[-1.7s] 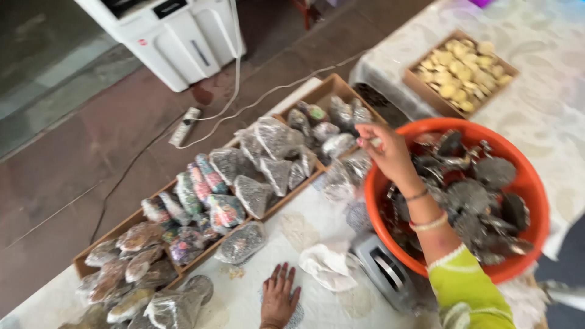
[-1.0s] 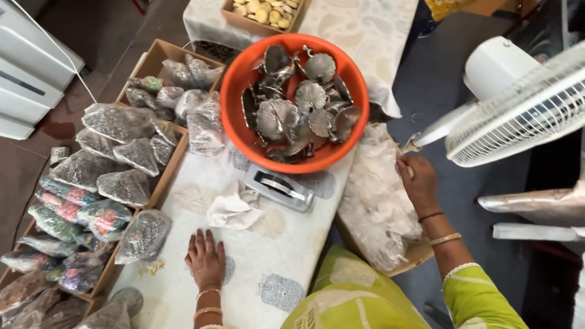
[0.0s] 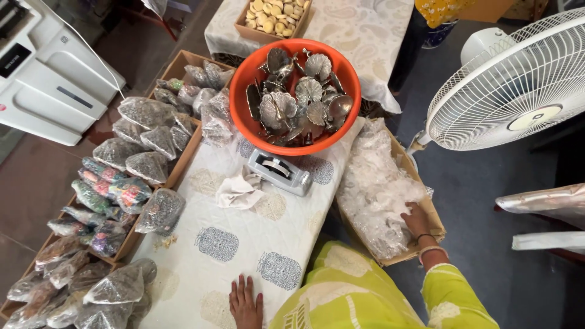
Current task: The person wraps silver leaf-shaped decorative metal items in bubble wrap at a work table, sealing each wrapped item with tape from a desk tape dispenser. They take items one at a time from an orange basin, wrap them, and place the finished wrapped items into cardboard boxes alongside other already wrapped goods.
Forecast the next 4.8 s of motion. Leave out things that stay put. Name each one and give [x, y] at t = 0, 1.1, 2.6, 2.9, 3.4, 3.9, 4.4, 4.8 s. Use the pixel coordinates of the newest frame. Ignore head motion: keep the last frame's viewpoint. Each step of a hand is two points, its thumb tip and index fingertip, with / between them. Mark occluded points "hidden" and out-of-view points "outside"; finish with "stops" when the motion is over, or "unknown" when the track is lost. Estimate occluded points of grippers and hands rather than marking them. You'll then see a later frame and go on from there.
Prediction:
clear bubble wrap sheet: hidden hidden [350, 201] [317, 200] [296, 216] [254, 255] [243, 265] [244, 264]
left hand: [260, 291]/[248, 275] [269, 266]/[267, 259] [324, 208]/[324, 203] [301, 206]/[302, 199] [278, 217]/[277, 211] [231, 271]/[230, 260] [223, 282]/[227, 273] [226, 283]/[230, 273]
right hand: [399, 214]/[406, 201] [382, 182]/[384, 183] [372, 224]/[372, 215] [360, 210]/[367, 194] [360, 188]/[360, 182] [342, 214]/[346, 201] [354, 208]/[352, 198] [345, 205]/[354, 169]

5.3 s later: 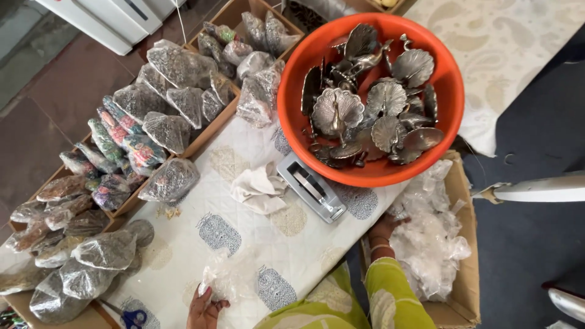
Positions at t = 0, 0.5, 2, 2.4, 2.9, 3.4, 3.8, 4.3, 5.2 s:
clear bubble wrap sheet: [233, 272] [256, 242] [238, 245] [267, 248] [264, 237] [256, 244] [252, 247] [263, 246] [251, 243]
left hand: [207, 290]/[211, 276] [223, 263]/[227, 251] [198, 300]/[182, 294] [253, 277]/[242, 265] [232, 266]/[227, 254] [217, 282]/[212, 277] [236, 281]/[231, 267] [241, 288]/[220, 264] [236, 291]/[213, 265]
right hand: [367, 211]/[381, 199] [386, 221]/[400, 200] [259, 243]/[250, 235] [248, 245]/[246, 238] [254, 233]/[259, 229] [249, 228]/[252, 221] [242, 273]/[241, 262] [272, 241]/[266, 236] [239, 227]/[237, 217]

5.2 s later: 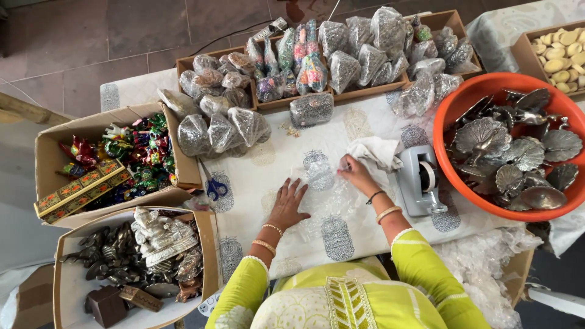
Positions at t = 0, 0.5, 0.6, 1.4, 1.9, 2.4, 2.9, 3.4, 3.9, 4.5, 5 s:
clear bubble wrap sheet: [322, 194] [320, 194] [319, 193] [301, 211] [312, 199] [319, 185] stops
left hand: [310, 217]/[306, 185] [309, 219]/[307, 184] [308, 220]/[307, 185] [276, 222]/[273, 217] [299, 209]/[299, 199] [318, 224]/[318, 206] [325, 224]/[327, 204] [322, 231]/[325, 207] [322, 227]/[325, 203] [317, 232]/[320, 208] [328, 238]/[327, 209]
right hand: [336, 172]/[339, 164] [344, 171]/[344, 165] [326, 182]/[327, 173] [311, 230]/[299, 195] [312, 207]/[305, 189] [396, 222]/[397, 218] [440, 268]/[447, 263] [409, 270]/[410, 256] [481, 282]/[512, 294] [452, 278]/[487, 292] [475, 258]/[490, 258]

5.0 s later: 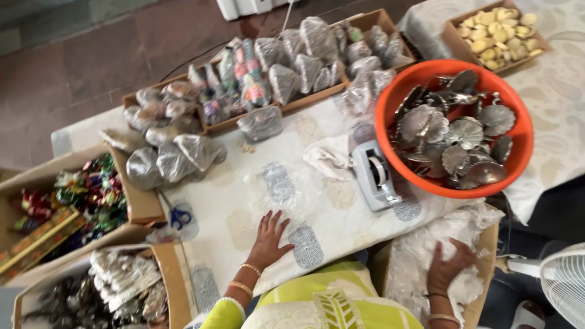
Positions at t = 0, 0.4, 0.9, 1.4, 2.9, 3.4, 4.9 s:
clear bubble wrap sheet: [282, 192] [286, 198] [281, 199] [292, 185] [274, 190] [287, 184] [289, 186]
left hand: [293, 247]/[288, 217] [283, 233]/[283, 231] [261, 212]/[256, 205] [287, 215]/[289, 191] [245, 214]/[246, 206] [301, 217]/[299, 187] [285, 206]/[271, 183]
right hand: [437, 243]/[450, 240] [307, 230]/[296, 207] [294, 186]/[296, 186] [297, 164]/[290, 151] [294, 200]/[285, 169] [299, 164]/[297, 153] [312, 204]/[304, 183]

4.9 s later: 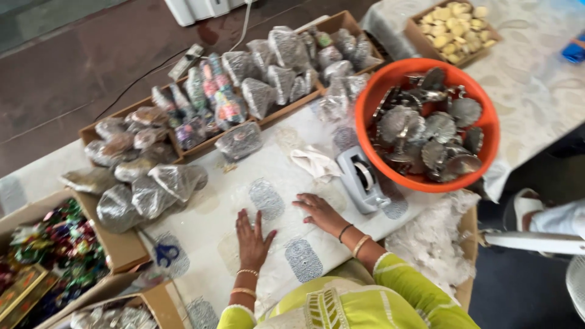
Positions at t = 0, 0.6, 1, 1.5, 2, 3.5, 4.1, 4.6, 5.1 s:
small silver leaf-shaped ornament: [433, 154] [433, 154] [430, 153] [440, 148] [316, 180] [267, 212] [273, 210] [285, 188] [269, 206]
white wiping cloth: [315, 164] [315, 164] [315, 164] [315, 164] [315, 164] [271, 203] [319, 171] stops
left hand: [278, 229]/[259, 208] [289, 234]/[280, 213] [286, 232]/[279, 215] [280, 226]/[275, 208] [273, 212]/[276, 202] [244, 211]/[263, 199] [245, 211]/[268, 201] [280, 221]/[286, 216] [304, 245]/[299, 226]
right hand: [304, 222]/[293, 202] [331, 203]/[328, 195] [429, 160]/[439, 151] [439, 148]/[442, 142] [322, 182]/[322, 177] [281, 224]/[273, 215] [284, 214]/[284, 202] [289, 194]/[292, 185] [277, 218]/[267, 212]

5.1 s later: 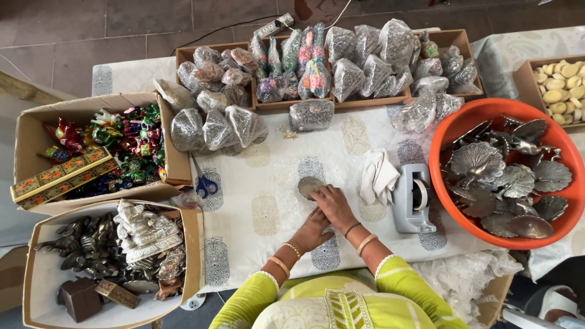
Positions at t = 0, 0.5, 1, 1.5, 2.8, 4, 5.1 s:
left hand: [331, 237]/[334, 218] [330, 251]/[335, 222] [324, 261]/[332, 239] [297, 168]/[277, 156] [313, 210]/[323, 196] [314, 206]/[322, 194] [291, 206]/[302, 197]
right hand: [319, 201]/[313, 191] [321, 199]/[311, 186] [325, 202]/[314, 189] [321, 206]/[313, 194] [319, 181]/[334, 154] [330, 195]/[328, 190] [318, 201]/[313, 187]

